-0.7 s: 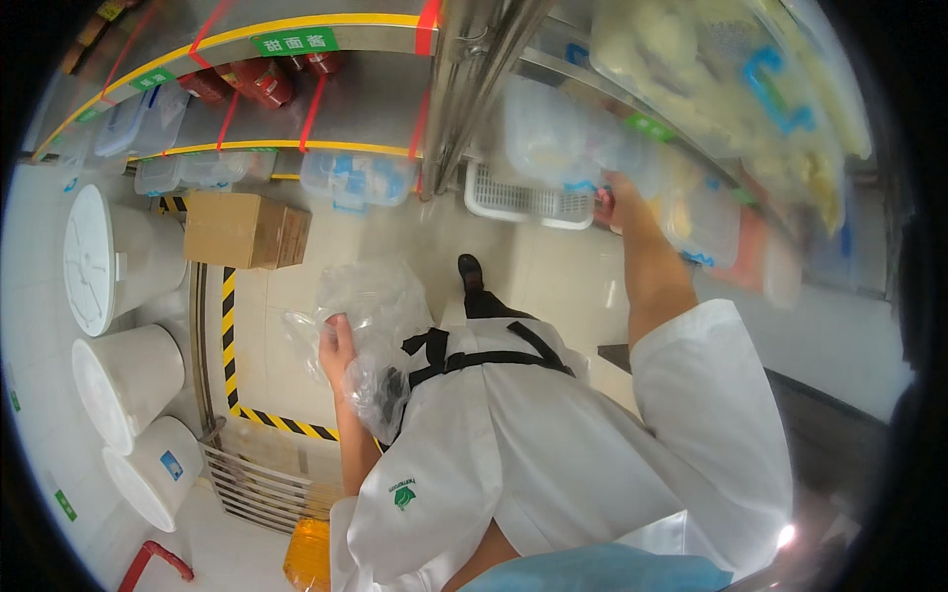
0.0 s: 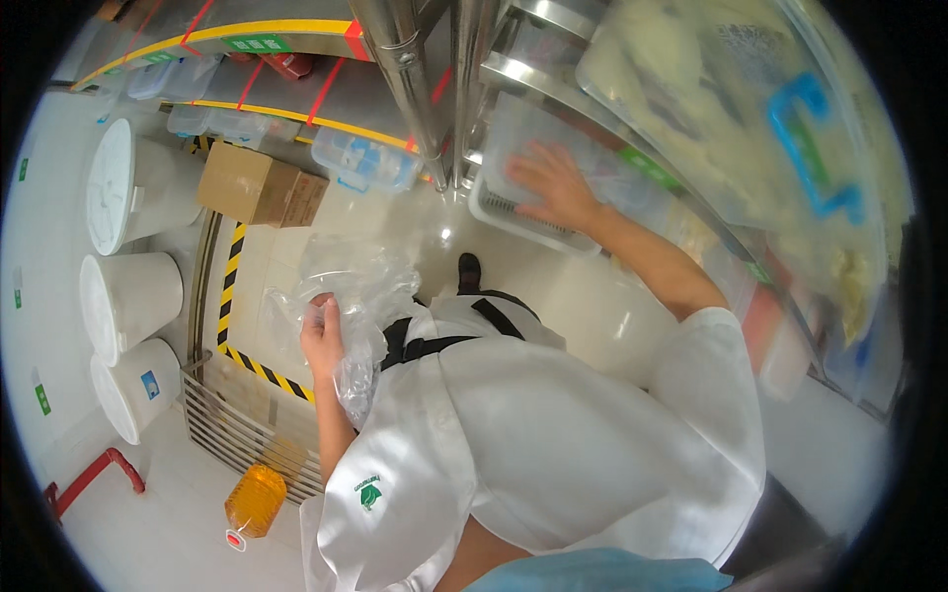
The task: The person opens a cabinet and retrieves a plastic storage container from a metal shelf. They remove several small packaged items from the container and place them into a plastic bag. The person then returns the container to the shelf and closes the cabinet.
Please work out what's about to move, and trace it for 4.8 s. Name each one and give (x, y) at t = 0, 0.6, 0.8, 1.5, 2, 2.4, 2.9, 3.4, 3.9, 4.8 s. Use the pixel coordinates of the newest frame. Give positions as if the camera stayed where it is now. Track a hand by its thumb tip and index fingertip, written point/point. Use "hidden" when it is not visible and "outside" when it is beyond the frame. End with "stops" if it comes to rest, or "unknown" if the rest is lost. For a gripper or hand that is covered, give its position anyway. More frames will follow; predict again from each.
crumpled clear plastic bag: (355, 308) (385, 237) (368, 256) (392, 264) (368, 289) (350, 362) (377, 441) (433, 495) (467, 513) (548, 494)
left hand: (331, 302)/(331, 299) (365, 261)/(351, 252) (342, 273)/(329, 262) (405, 264)/(397, 240) (380, 344)/(360, 292) (338, 361)/(348, 348) (392, 414)/(403, 412) (439, 512)/(441, 482) (472, 510)/(479, 485) (570, 254)/(562, 265)
right hand: (525, 207)/(517, 173) (404, 330)/(392, 295) (476, 224)/(469, 173) (403, 276)/(391, 219) (399, 313)/(402, 287) (339, 399)/(342, 368) (365, 465)/(362, 433) (421, 497)/(454, 495) (452, 523)/(495, 517) (552, 497)/(569, 489)

